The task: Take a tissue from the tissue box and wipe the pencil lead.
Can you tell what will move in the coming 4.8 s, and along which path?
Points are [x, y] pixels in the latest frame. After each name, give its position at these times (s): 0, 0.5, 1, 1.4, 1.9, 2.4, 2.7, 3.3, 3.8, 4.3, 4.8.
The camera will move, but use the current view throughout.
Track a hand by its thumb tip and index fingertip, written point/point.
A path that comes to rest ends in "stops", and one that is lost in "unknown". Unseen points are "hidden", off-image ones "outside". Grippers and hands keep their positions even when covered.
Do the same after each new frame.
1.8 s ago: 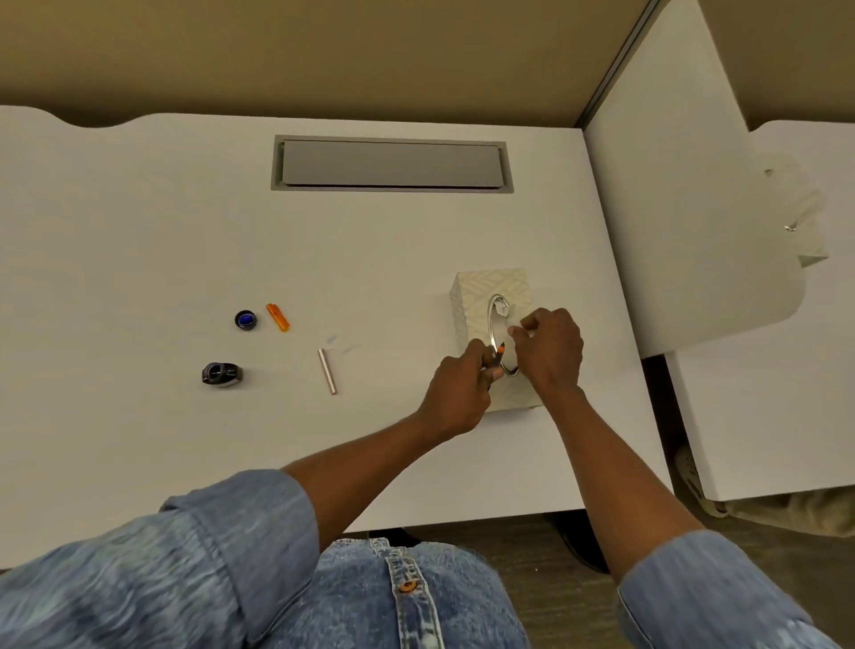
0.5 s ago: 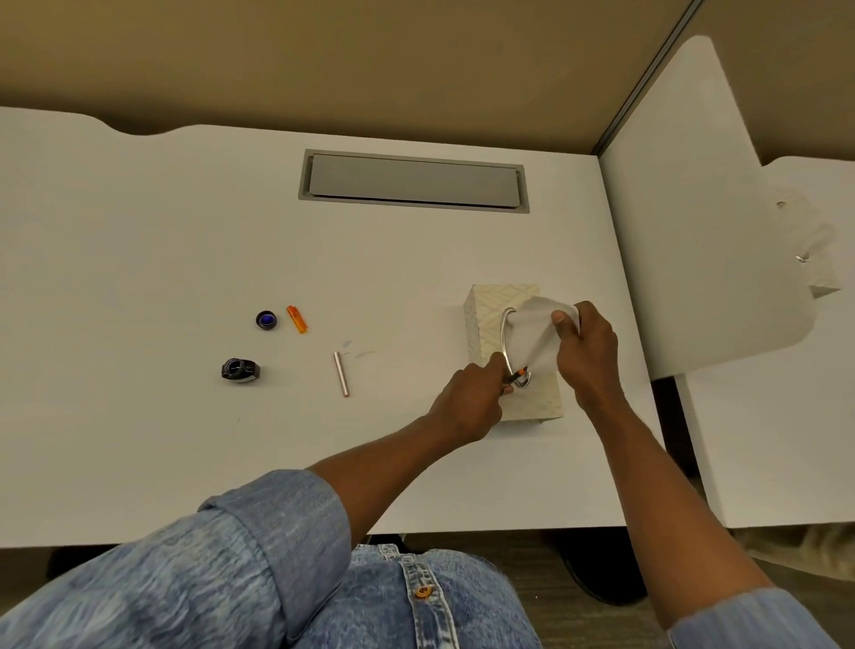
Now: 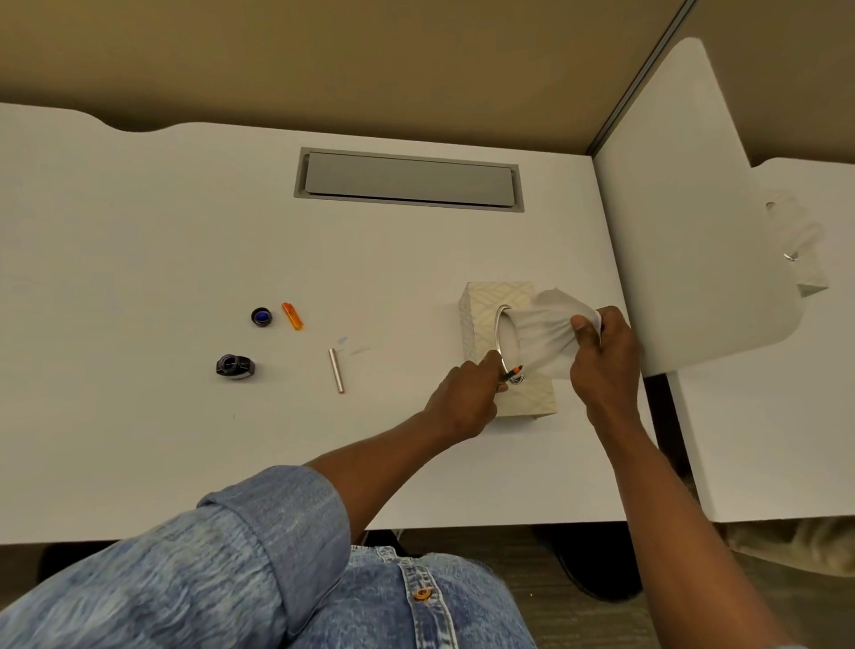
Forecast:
white paper tissue: [552, 332] [574, 307] [511, 331] [437, 353] [352, 381] [284, 351] [263, 368] [268, 371] [343, 358] [300, 383] [309, 360]
black and orange pencil lead insert: [512, 373] [509, 375] [429, 360] [385, 361] [290, 353] [204, 331] [188, 328] [200, 327] [213, 340] [269, 373] [276, 369]
left hand: [474, 397]/[489, 376] [475, 395]/[490, 376] [421, 356]/[422, 359] [389, 355]/[383, 358] [289, 346]/[293, 355] [206, 320]/[200, 340] [190, 312]/[189, 334] [205, 316]/[196, 336] [214, 324]/[208, 339] [274, 365]/[272, 373] [278, 361]/[278, 369]
right hand: [578, 317]/[586, 338] [640, 284]/[642, 304] [566, 293]/[564, 311] [469, 299]/[470, 316] [391, 326]/[394, 332] [358, 320]/[363, 321] [325, 350]/[388, 293] [288, 397]/[319, 384] [366, 356]/[385, 365] [288, 367]/[294, 350] [331, 341]/[306, 335]

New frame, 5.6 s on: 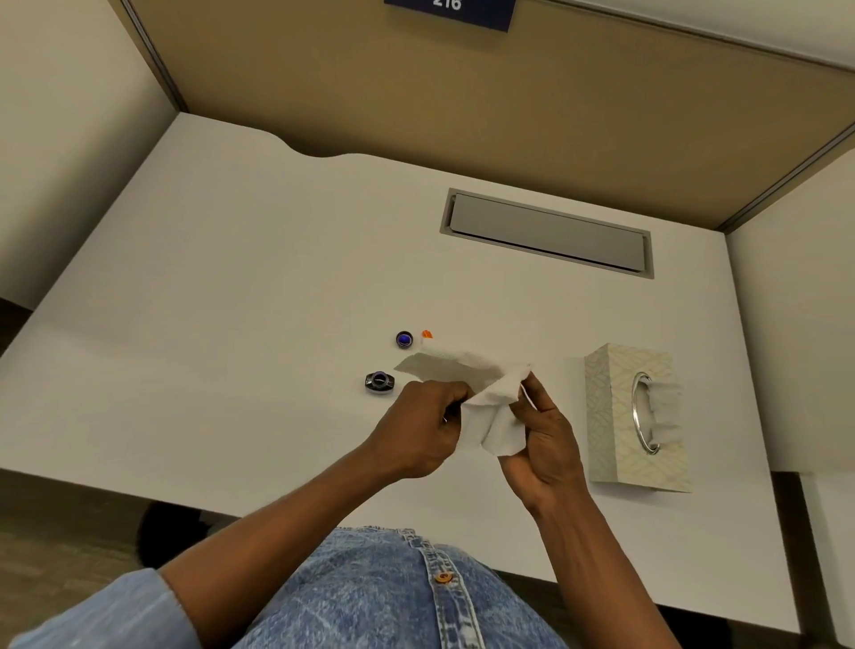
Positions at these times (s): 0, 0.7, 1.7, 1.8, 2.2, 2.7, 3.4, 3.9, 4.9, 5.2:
white paper tissue: [484, 395] [475, 383] [476, 379] [474, 379] [467, 381] [474, 360] [466, 367] [475, 356] stops
black and orange pencil lead insert: [475, 390] [478, 377] [476, 384] [475, 381] [485, 386] [478, 378] [479, 381] [478, 367] [463, 380] [449, 392]
left hand: [464, 411]/[474, 411] [466, 386]/[477, 401] [460, 392]/[470, 406] [460, 389]/[472, 403] [463, 398]/[477, 411] [468, 393]/[465, 400] [465, 389]/[475, 397] [461, 378]/[473, 393] [465, 391]/[455, 382] [459, 393]/[440, 391]
right hand: [503, 393]/[511, 366] [479, 403]/[482, 363] [500, 389]/[499, 364] [496, 396]/[494, 372] [486, 386]/[472, 365] [495, 375]/[496, 346] [491, 363]/[464, 353] [495, 354]/[468, 350] [483, 364]/[459, 352] [491, 356]/[473, 343]

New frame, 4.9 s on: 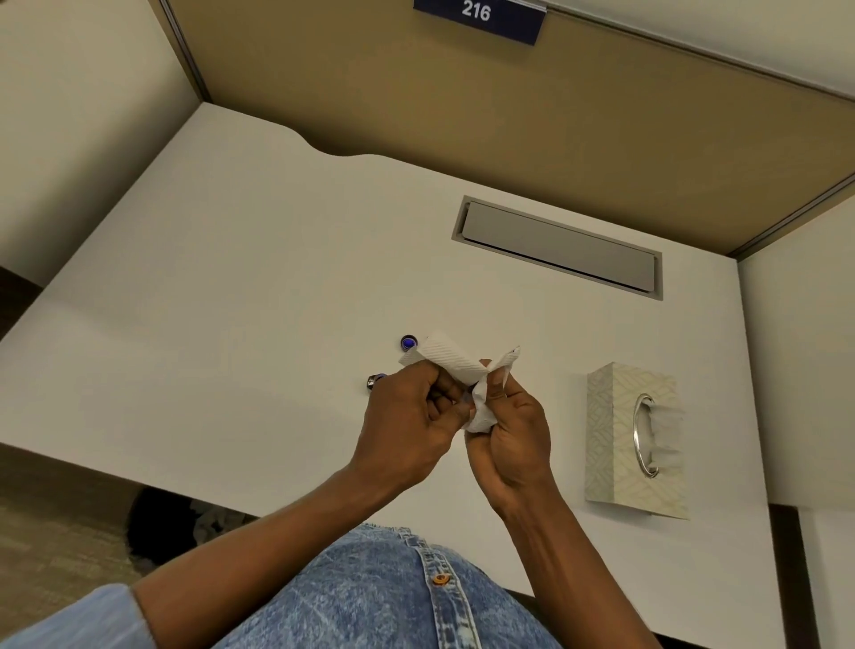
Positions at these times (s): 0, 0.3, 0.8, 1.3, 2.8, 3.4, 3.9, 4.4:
white paper tissue: [473, 371] [477, 367] [480, 365] [470, 368] [477, 369] [484, 361] [478, 381] [511, 352]
black and orange pencil lead insert: [468, 389] [453, 400] [474, 373] hidden [459, 397] [465, 396] [460, 414] [476, 395]
left hand: [469, 401]/[459, 391] [462, 402]/[444, 399] [455, 379]/[468, 395] [458, 391]/[467, 379] [466, 401]/[463, 394] [462, 414]/[451, 407] [468, 420]/[461, 414] [459, 415]/[464, 422]
right hand: [488, 375]/[465, 361] [497, 368]/[480, 353] [508, 373]/[485, 355] [490, 372]/[466, 355] [486, 375]/[468, 358] [516, 374]/[502, 356] [487, 385]/[472, 371] [537, 365]/[525, 346]

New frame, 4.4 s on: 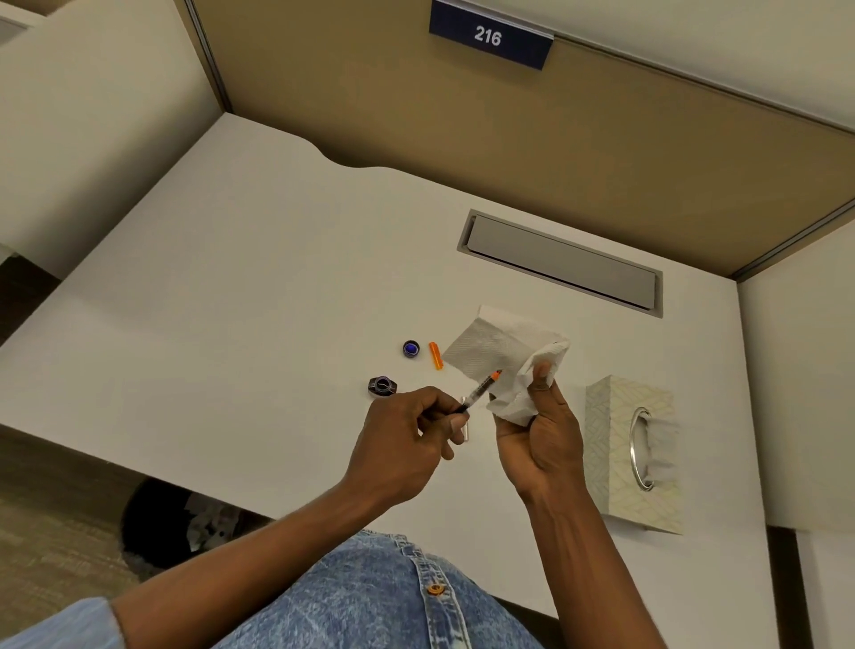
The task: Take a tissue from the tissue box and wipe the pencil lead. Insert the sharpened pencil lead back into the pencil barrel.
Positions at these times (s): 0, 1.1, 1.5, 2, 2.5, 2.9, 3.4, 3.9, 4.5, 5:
white paper tissue: [509, 355] [433, 449] [426, 456] [409, 470] [387, 462] [407, 460] [392, 435] [403, 428] [389, 383] [382, 388]
black and orange pencil lead insert: [474, 395] [433, 397] [429, 399] [403, 412] [387, 406] [425, 400] [446, 407] [423, 382] [418, 349] [414, 350]
pinkish silver pencil barrel: [465, 428] [465, 428] [465, 428] [464, 408] [448, 397] [425, 384] [447, 376] [445, 365] [458, 365] [450, 378]
left hand: [457, 414]/[461, 420] [424, 413]/[437, 417] [413, 421]/[429, 422] [393, 432]/[408, 430] [376, 423]/[391, 420] [410, 415]/[417, 416] [414, 396]/[401, 403] [431, 386]/[424, 388] [411, 327]/[407, 337] [399, 329]/[398, 339]
right hand: [534, 368]/[523, 350] [442, 424]/[431, 417] [455, 427]/[433, 423] [463, 421]/[477, 419] [455, 411]/[457, 400] [433, 408]/[433, 403] [446, 403]/[446, 398] [432, 402]/[437, 390] [466, 401]/[481, 377] [459, 410]/[466, 394]

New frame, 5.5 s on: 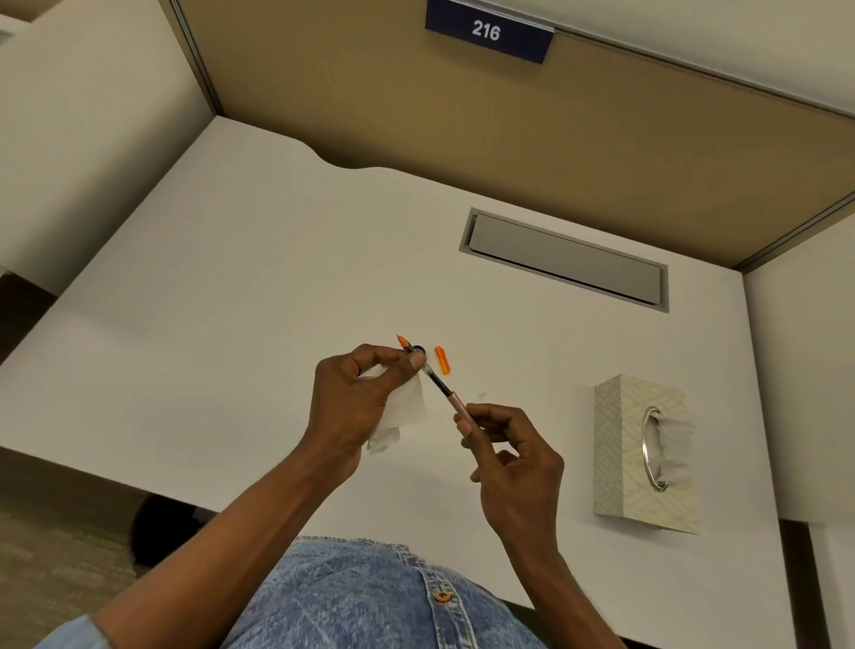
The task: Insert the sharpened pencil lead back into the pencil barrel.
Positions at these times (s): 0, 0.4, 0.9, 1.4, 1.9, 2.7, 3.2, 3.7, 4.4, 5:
white paper tissue: [398, 409] [402, 412] [414, 423] [414, 428] [413, 429] [412, 429] [416, 429] [417, 432] stops
left hand: [420, 351]/[413, 360] [423, 352]/[414, 363] [435, 369]/[426, 376] [435, 374]/[425, 380] [436, 373]/[425, 380] [438, 375]/[427, 384] [442, 375]/[430, 384] [442, 376]/[432, 384] stops
right hand: [469, 421]/[475, 408] [469, 426]/[475, 413] [457, 429]/[473, 416] [464, 424]/[469, 409] [460, 425]/[468, 415] [457, 421]/[464, 411] [456, 421]/[460, 413] stops

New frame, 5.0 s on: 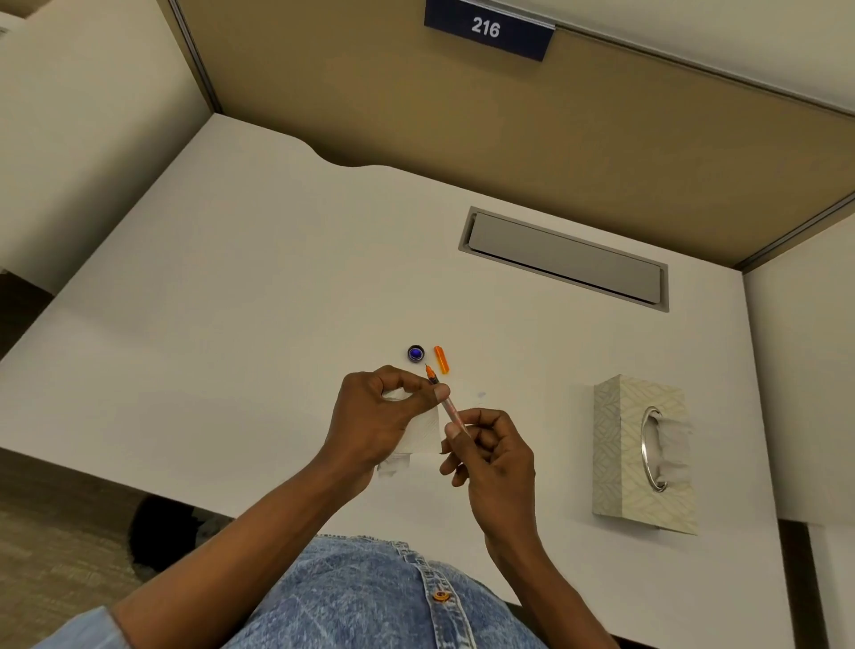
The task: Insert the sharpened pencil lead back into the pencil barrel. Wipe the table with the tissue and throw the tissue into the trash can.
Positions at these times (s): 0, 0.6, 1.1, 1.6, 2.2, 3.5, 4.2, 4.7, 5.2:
white paper tissue: [417, 436] [415, 441] [419, 446] [423, 449] [421, 452] [426, 460] [404, 432] [404, 444] [404, 442]
black and orange pencil lead insert: [433, 377] [434, 381] [439, 387] [447, 389] [444, 390] [456, 410] [492, 409] stops
pinkish silver pencil barrel: [454, 416] [452, 419] [453, 421] [458, 422] [456, 423] [463, 468] [495, 430] [490, 420] [494, 419]
left hand: [445, 381]/[434, 389] [446, 386]/[436, 395] [449, 392]/[438, 399] [456, 396]/[446, 403] [453, 399]/[445, 403] [464, 417]/[452, 417] [402, 439]/[428, 426] [400, 440]/[421, 433] [402, 440]/[423, 437]
right hand: [455, 424]/[458, 419] [457, 426]/[451, 426] [460, 428]/[452, 430] [461, 426]/[454, 429] [461, 427]/[452, 433] [462, 432]/[463, 428] [491, 426]/[496, 426] [493, 423]/[494, 422] [490, 423]/[497, 419]

